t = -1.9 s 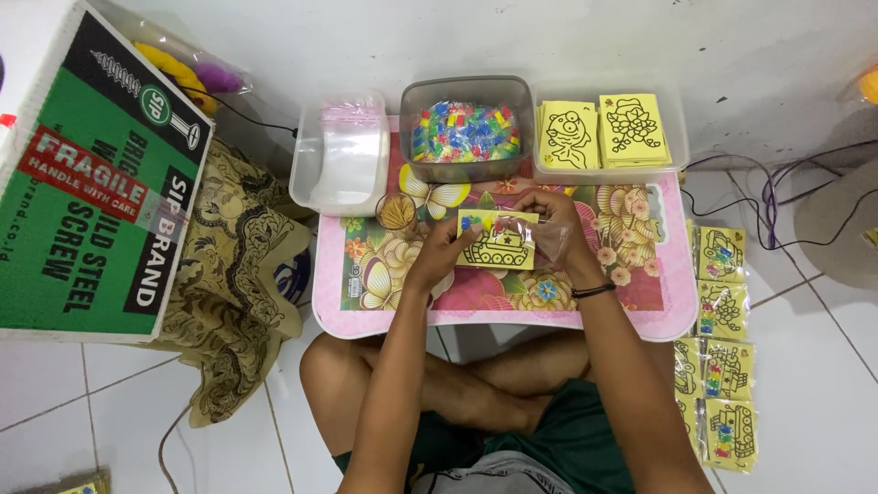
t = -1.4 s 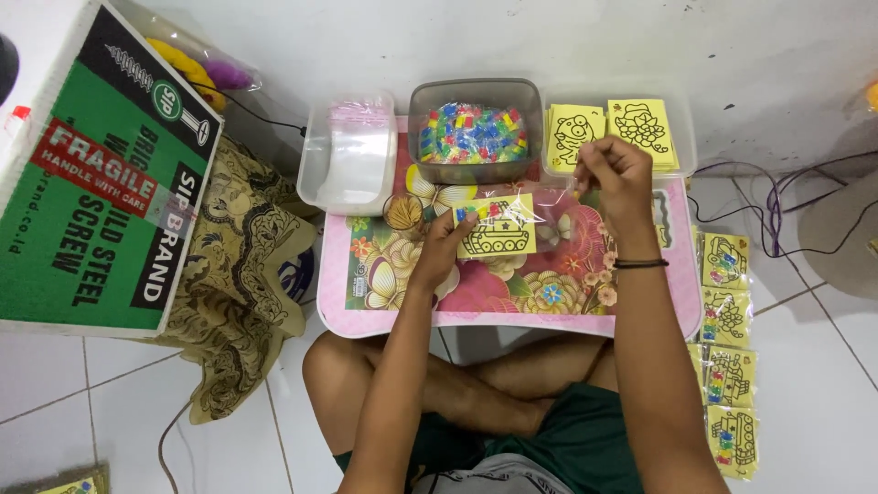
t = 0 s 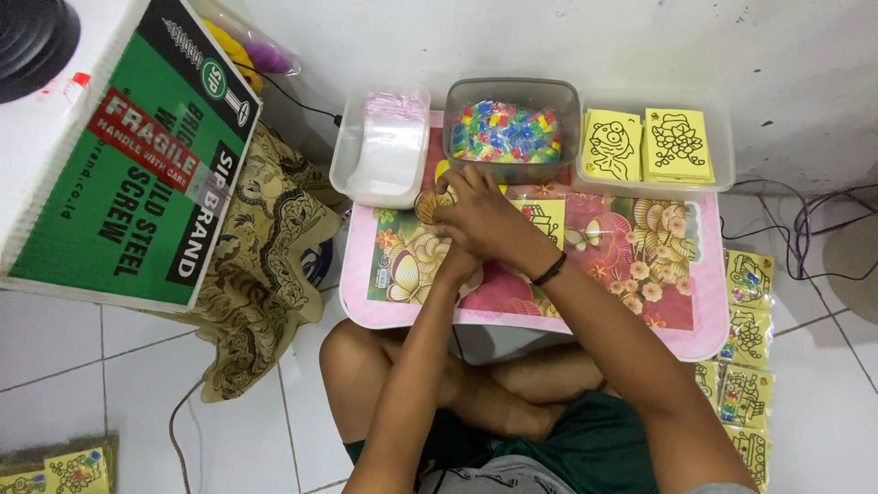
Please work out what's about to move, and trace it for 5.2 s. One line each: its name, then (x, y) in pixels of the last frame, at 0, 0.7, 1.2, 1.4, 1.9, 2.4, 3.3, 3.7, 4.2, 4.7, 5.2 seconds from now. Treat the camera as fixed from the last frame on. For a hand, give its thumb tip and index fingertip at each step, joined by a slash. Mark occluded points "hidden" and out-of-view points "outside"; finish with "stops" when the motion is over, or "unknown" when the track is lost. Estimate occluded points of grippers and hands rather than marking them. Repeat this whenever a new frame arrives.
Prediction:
yellow tank picture card in clear bag: (535, 224) (528, 228) (516, 224) (511, 218) (513, 221) (512, 222) (515, 226) (518, 234) (511, 222) (513, 225) (515, 231)
thin wooden stick: hidden hidden (592, 180) (651, 200) (616, 228) (622, 230) (618, 222) hidden hidden hidden hidden
left hand: (483, 233)/(492, 218) (487, 229)/(500, 213) (491, 214)/(502, 215) (489, 208)/(499, 212) (488, 211)/(499, 212) (487, 212)/(499, 210) (489, 213)/(499, 216) (490, 217)/(501, 223) (484, 210)/(492, 213) (488, 213)/(496, 215) (490, 215)/(499, 222)
right hand: (443, 230)/(439, 222) (447, 206)/(447, 204) (598, 179)/(592, 178) (652, 198)/(654, 197) (612, 232)/(617, 229) (624, 226)/(624, 233) (606, 224)/(608, 220) (553, 240)/(555, 226) (537, 218)/(535, 199) (556, 234)/(553, 239) (535, 247)/(532, 228)

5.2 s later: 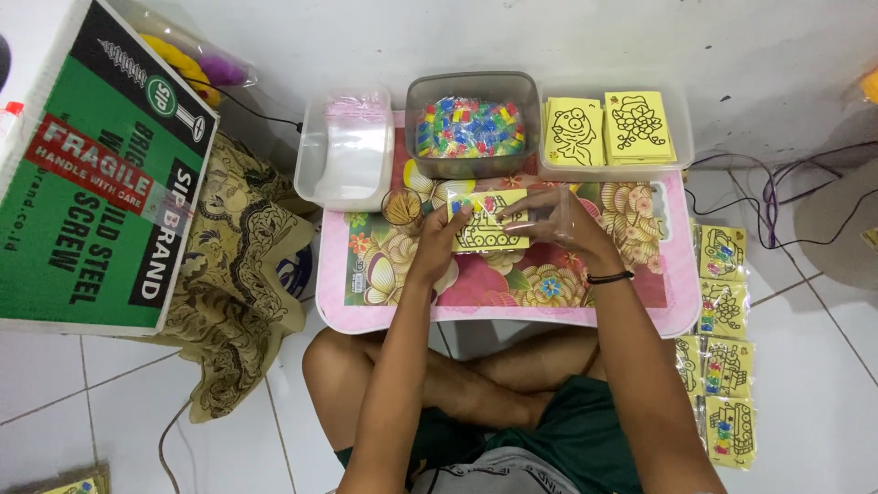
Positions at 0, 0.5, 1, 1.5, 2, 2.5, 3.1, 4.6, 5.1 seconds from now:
yellow tank picture card in clear bag: (488, 221) (488, 222) (487, 222) (489, 220) (492, 219) (492, 223) (484, 206) (512, 252) (511, 254)
left hand: (463, 207)/(473, 213) (464, 206)/(472, 215) (475, 216)/(474, 215) (478, 220)/(476, 215) (481, 222)/(481, 210) (480, 224)/(480, 213) (469, 208)/(471, 201) (486, 221)/(489, 216) (486, 223)/(488, 221)
right hand: (508, 235)/(504, 216) (506, 229)/(502, 228) (502, 248)/(493, 224) (506, 232)/(500, 222) (510, 214)/(537, 169) (503, 221)/(522, 166) (538, 214)/(553, 175) (529, 226)/(532, 220) (538, 221)/(538, 227)

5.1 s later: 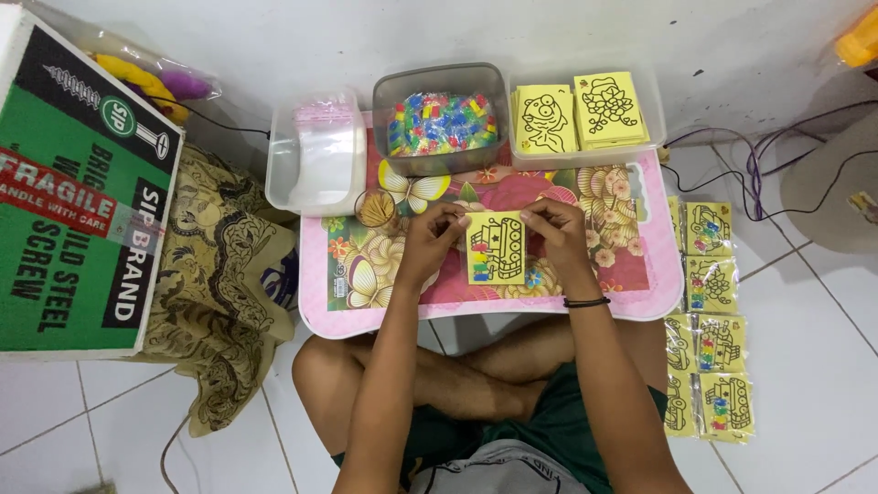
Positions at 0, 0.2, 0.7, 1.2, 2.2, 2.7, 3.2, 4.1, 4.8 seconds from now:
yellow tank picture card in clear bag: (495, 248) (490, 249) (499, 230) (510, 225) (489, 228) (617, 232) (792, 359) (728, 402) (728, 402)
left hand: (467, 218)/(470, 216) (465, 217)/(466, 213) (451, 209)/(462, 197) (457, 216)/(476, 217) (465, 214)/(462, 213) (455, 208)/(462, 203) (461, 206)/(468, 204) (468, 210)/(474, 211) (462, 228)/(465, 227)
right hand: (520, 213)/(520, 219) (538, 202)/(534, 202) (520, 212)/(540, 181) (536, 205)/(549, 179) (509, 224)/(515, 205) (645, 230)/(666, 218) (823, 362)/(838, 356) (782, 365)/(794, 357) (382, 156)/(375, 145)

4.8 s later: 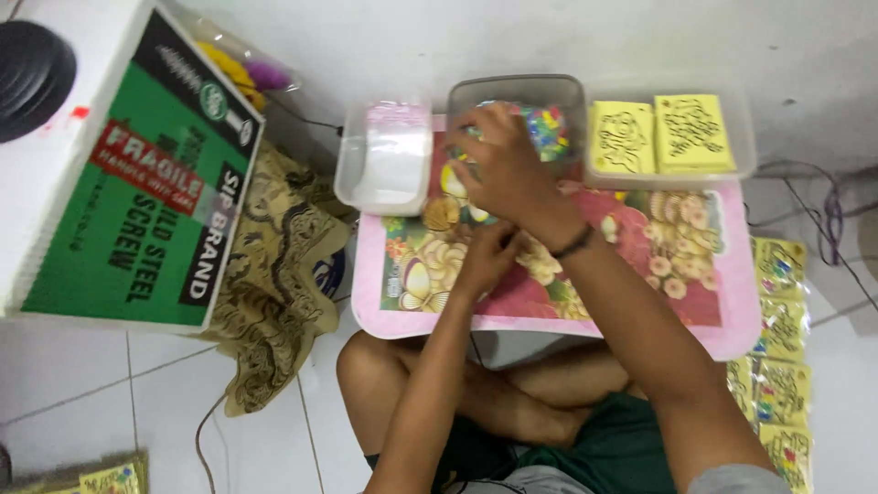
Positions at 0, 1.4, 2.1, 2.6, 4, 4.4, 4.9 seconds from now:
yellow fish picture card: (623, 139) (623, 139) (623, 139) (623, 139) (622, 127) (649, 108) (586, 176)
clear zip bag: (395, 154) (450, 122) (540, 232) (538, 242) (530, 243) (532, 252) (531, 254)
left hand: (521, 240)/(523, 239) (520, 219)/(530, 221) (522, 218)/(529, 226) (527, 224)/(533, 227) (530, 223)/(528, 231) (534, 223)/(532, 230) (536, 229)/(533, 237)
right hand: (457, 161)/(451, 149) (470, 147)/(470, 143) (568, 217)/(594, 180) (562, 223)/(564, 228) (620, 158)/(622, 96) (683, 97)/(691, 84) (625, 166)/(633, 155)

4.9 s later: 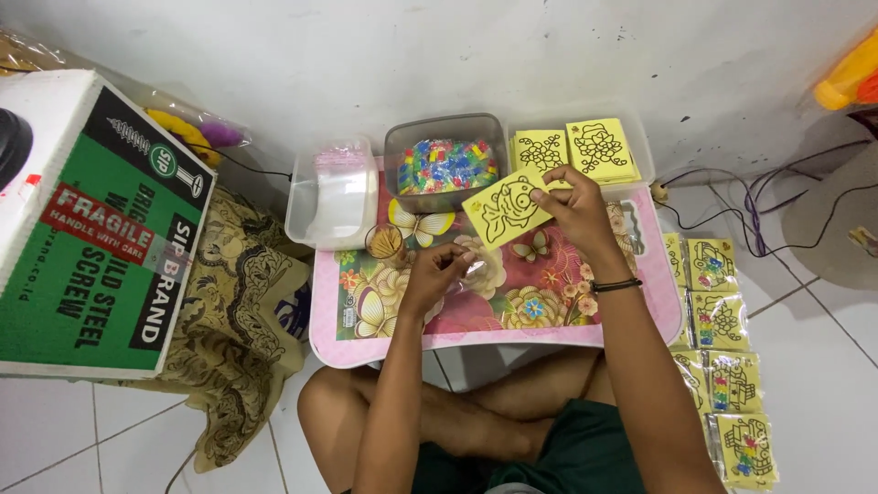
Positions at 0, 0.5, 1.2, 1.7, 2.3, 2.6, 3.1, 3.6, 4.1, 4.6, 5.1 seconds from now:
yellow fish picture card: (509, 206) (526, 193) (517, 211) (517, 220) (519, 235) (501, 246) (472, 285) (467, 290) (479, 243) (472, 245) (469, 244)
clear zip bag: (471, 279) (469, 281) (476, 280) (478, 278) (475, 281) (476, 283) (474, 280) (469, 285) (484, 241) stops
left hand: (472, 256)/(472, 264) (473, 263)/(473, 266) (473, 260)/(471, 266) (468, 258)/(469, 268) (468, 259)/(471, 266) (469, 262)/(470, 269) (467, 260)/(470, 268) (464, 254)/(469, 264) (426, 238)/(451, 256) (448, 241)/(455, 260) (454, 249)/(455, 243)
right hand: (537, 193)/(543, 184) (557, 186)/(566, 179) (546, 201)/(555, 195) (547, 214)/(555, 206) (544, 221)/(548, 211) (518, 229)/(517, 208) (490, 244)/(482, 247) (485, 274)/(481, 252) (506, 237)/(513, 223) (516, 225)/(511, 227) (532, 214)/(523, 228)

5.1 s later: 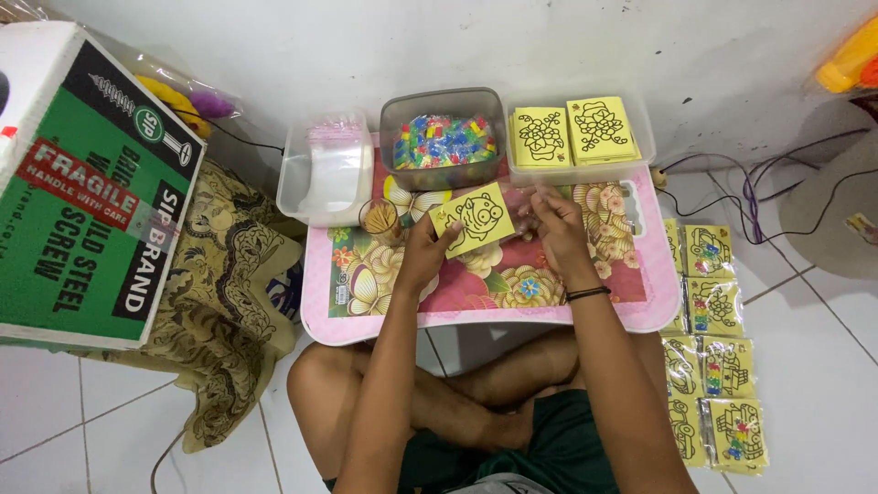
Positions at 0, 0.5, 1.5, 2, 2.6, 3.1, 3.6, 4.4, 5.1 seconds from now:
yellow fish picture card: (472, 220) (474, 218) (469, 223) (471, 225) (469, 223) (467, 222) (467, 226) (467, 230) (472, 238)
clear zip bag: (483, 215) (485, 214) (481, 220) (481, 223) (479, 220) (478, 218) (480, 222) (476, 229) (483, 239)
small packet of colorful pieces: hidden hidden hidden hidden hidden (522, 133) (532, 217) (479, 220) (461, 235)
right hand: (537, 190)/(528, 204) (548, 188)/(527, 205) (540, 188)/(527, 196) (485, 137)/(483, 132) (478, 124)/(463, 129) (514, 135)/(524, 119) (541, 211)/(544, 201) (471, 221)/(478, 209) (483, 239)/(489, 222)

